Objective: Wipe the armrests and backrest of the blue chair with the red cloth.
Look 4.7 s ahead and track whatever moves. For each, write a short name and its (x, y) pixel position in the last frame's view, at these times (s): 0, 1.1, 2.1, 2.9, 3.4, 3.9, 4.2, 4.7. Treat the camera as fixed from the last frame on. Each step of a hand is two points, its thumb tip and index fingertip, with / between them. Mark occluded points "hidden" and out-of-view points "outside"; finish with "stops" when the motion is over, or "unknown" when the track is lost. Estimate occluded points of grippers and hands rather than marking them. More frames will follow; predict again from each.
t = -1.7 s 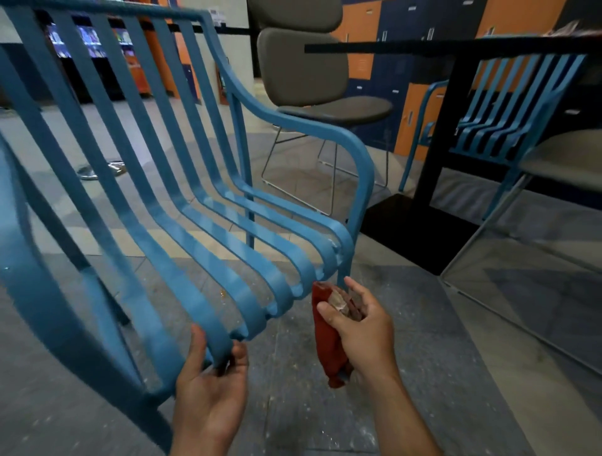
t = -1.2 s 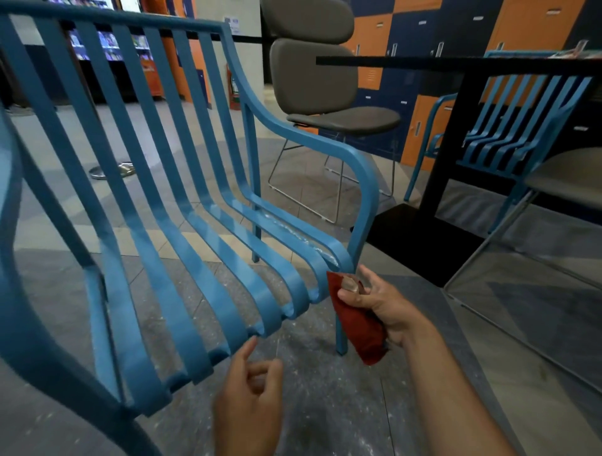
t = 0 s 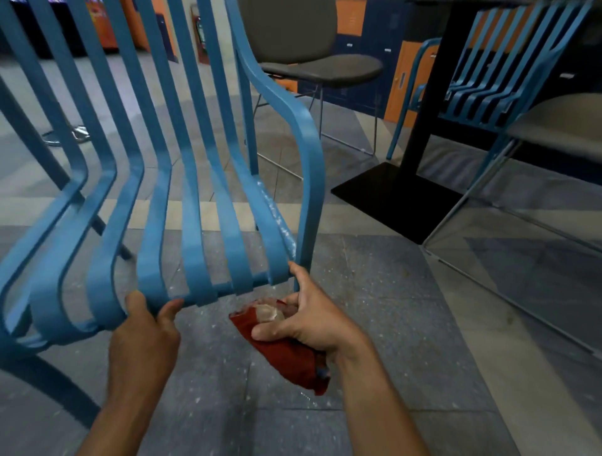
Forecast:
blue slatted armchair: (162, 188) (150, 192) (150, 192) (165, 187) (170, 195) (167, 192) (163, 198) (164, 197)
red cloth: (284, 350) (277, 320) (294, 279) (289, 303) (296, 324) (290, 315) (288, 345) (288, 333)
left hand: (176, 302)/(152, 315) (288, 326)/(287, 323) (280, 293)/(284, 280) (283, 302)/(282, 298) (285, 325)/(286, 318) (276, 318)/(279, 313) (281, 354)/(280, 347) (277, 344)/(284, 329)
right hand: (250, 342)/(282, 262) (289, 281)/(302, 273) (319, 176)/(265, 209) (331, 198)/(271, 218) (332, 210)/(276, 226) (304, 240)/(273, 251) (290, 256)/(274, 253) (282, 265)/(275, 259)

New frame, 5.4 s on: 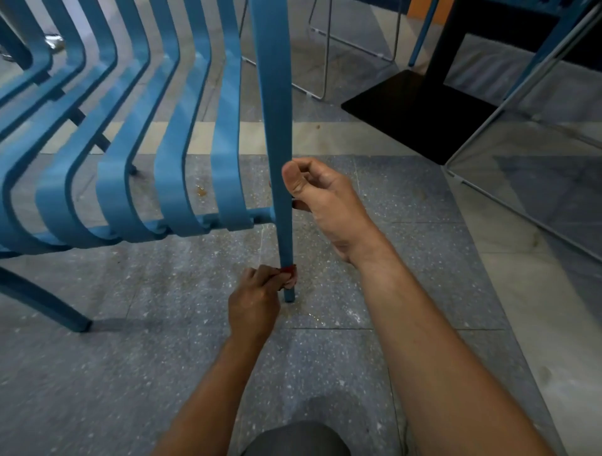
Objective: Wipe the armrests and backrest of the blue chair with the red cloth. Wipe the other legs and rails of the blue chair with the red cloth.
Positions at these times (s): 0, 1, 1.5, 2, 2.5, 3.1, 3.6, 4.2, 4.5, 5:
blue slatted armchair: (141, 99) (211, 114) (207, 117) (201, 119) (165, 88) (84, 49) outside outside outside outside
red cloth: (288, 276) (298, 300) (295, 305) (289, 311) (319, 335) (239, 341) (217, 351) (169, 282) (134, 191) (23, 288)
left hand: (271, 286)/(283, 275) (291, 307)/(297, 297) (294, 301)/(298, 295) (291, 319)/(290, 301) (321, 309)/(328, 309) (281, 354)/(256, 318) (261, 359)/(227, 301) (239, 286)/(158, 213) (229, 203)/(108, 126) (139, 325)/outside
right hand: (284, 168)/(279, 173) (282, 167)/(283, 177) (280, 169)/(282, 176) (280, 168)/(282, 176) (279, 179)/(283, 188) (234, 214)/(242, 216) (85, 284)/(130, 263) outside outside outside

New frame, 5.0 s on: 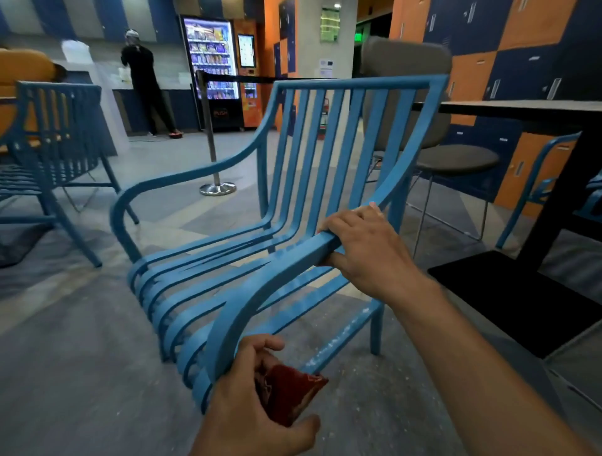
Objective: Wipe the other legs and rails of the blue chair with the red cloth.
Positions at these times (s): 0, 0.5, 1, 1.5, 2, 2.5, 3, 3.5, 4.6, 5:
blue slatted armchair: (287, 243) (325, 259) (316, 283) (316, 283) (316, 283) (316, 283) (332, 282) (331, 282) (345, 282) (343, 285)
red cloth: (290, 393) (217, 341) (256, 407) (286, 406) (255, 426) (235, 337) (281, 348) (237, 353) (367, 356) (389, 358)
left hand: (330, 435)/(289, 351) (239, 378)/(225, 305) (251, 369)/(270, 363) (287, 426)/(277, 389) (270, 428)/(271, 416) (227, 363)/(221, 343) (280, 367)/(276, 352) (221, 368)/(223, 358) (354, 371)/(361, 354) (380, 381)/(391, 356)
right hand: (313, 253)/(317, 226) (278, 266)/(302, 225) (299, 389)/(313, 344) (293, 432)/(300, 433) (271, 442)/(283, 443) (398, 307)/(439, 299) (378, 312)/(415, 308) (408, 322)/(410, 320) (411, 320)/(407, 315) (409, 319)/(408, 315)

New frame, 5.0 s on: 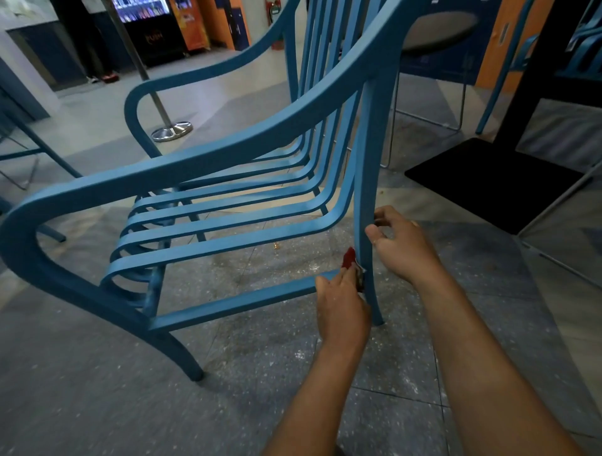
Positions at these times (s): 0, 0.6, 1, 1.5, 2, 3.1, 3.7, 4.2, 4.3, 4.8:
blue slatted armchair: (259, 197) (258, 193) (254, 184) (285, 172) (262, 174) stops
red cloth: (353, 267) (271, 320) (250, 319) (236, 279) (233, 402) (266, 336) (238, 261) (258, 304) (259, 312) (251, 294)
left hand: (345, 290)/(355, 264) (271, 306)/(274, 313) (256, 278)/(252, 291) (236, 266)/(244, 264) (226, 401)/(238, 386) (260, 335)/(260, 318) (224, 230)/(206, 241) (248, 277)/(233, 285) (251, 284)/(236, 293) (242, 266)/(225, 274)
right hand: (368, 224)/(366, 220) (368, 223)/(363, 210) (362, 228)/(355, 217) (326, 264)/(330, 256) (252, 305)/(267, 269) (286, 330)/(269, 303) (236, 227)/(240, 221) (257, 272)/(261, 270) (259, 280)/(264, 279) (252, 263)/(254, 260)

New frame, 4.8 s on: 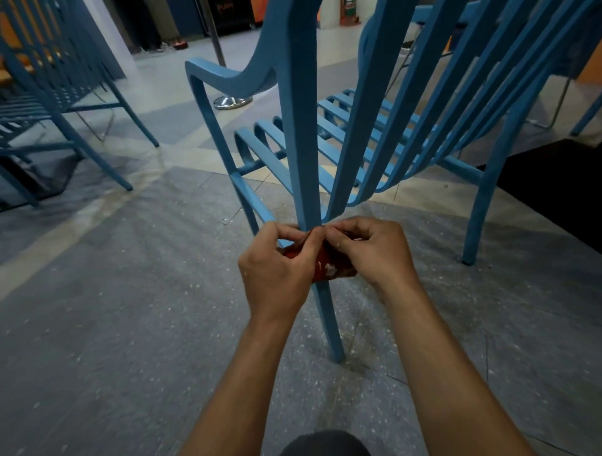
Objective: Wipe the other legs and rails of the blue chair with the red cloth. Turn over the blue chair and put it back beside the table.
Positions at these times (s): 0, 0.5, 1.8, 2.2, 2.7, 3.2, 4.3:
blue slatted armchair: (357, 136) (357, 136) (357, 136) (357, 136) (357, 136) (357, 136) (379, 94)
red cloth: (323, 258) (331, 314) (345, 362) (348, 379) (342, 384) (316, 369) (385, 289)
left hand: (321, 227)/(303, 232) (328, 293)/(313, 303) (342, 338)/(332, 349) (345, 357)/(336, 370) (334, 371)/(324, 362) (306, 363)/(310, 356) (365, 250)/(388, 218)
right hand: (325, 227)/(327, 226) (328, 292)/(332, 295) (341, 338)/(344, 341) (350, 354)/(356, 357) (347, 357)/(355, 360) (327, 354)/(334, 355) (476, 77)/(540, 32)

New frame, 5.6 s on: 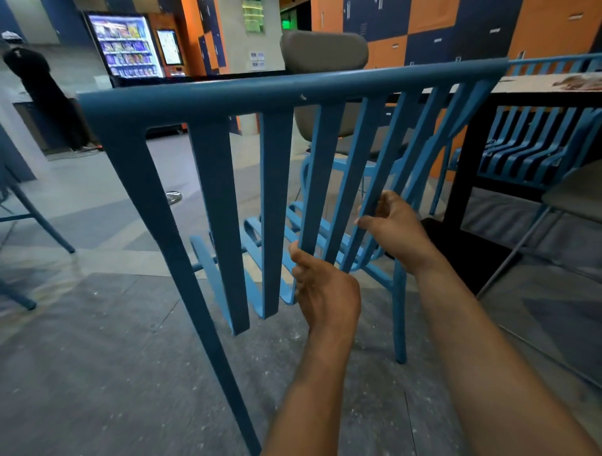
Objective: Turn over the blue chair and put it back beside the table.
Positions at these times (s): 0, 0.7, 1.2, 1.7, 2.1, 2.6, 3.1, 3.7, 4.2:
blue slatted armchair: (310, 221) (307, 231) (290, 32) (299, 57) (300, 80) (299, 80) (322, 79) (305, 52) outside
red cloth: hidden hidden (375, 95) (161, 182) hidden hidden hidden (200, 67) outside
left hand: (330, 275)/(292, 241) (315, 276)/(291, 257) (354, 102)/(298, 53) (303, 135)/(232, 92) (218, 145)/(188, 129) (184, 124)/(204, 114) (214, 101)/(231, 96) (233, 52)/(254, 59) outside
right hand: (355, 220)/(359, 203) (360, 237)/(372, 214) (487, 1)/outside (408, 46)/(415, 77) (365, 67)/(409, 98) (273, 69)/(342, 111) (260, 72)/(307, 106) (241, 41)/(296, 75) outside

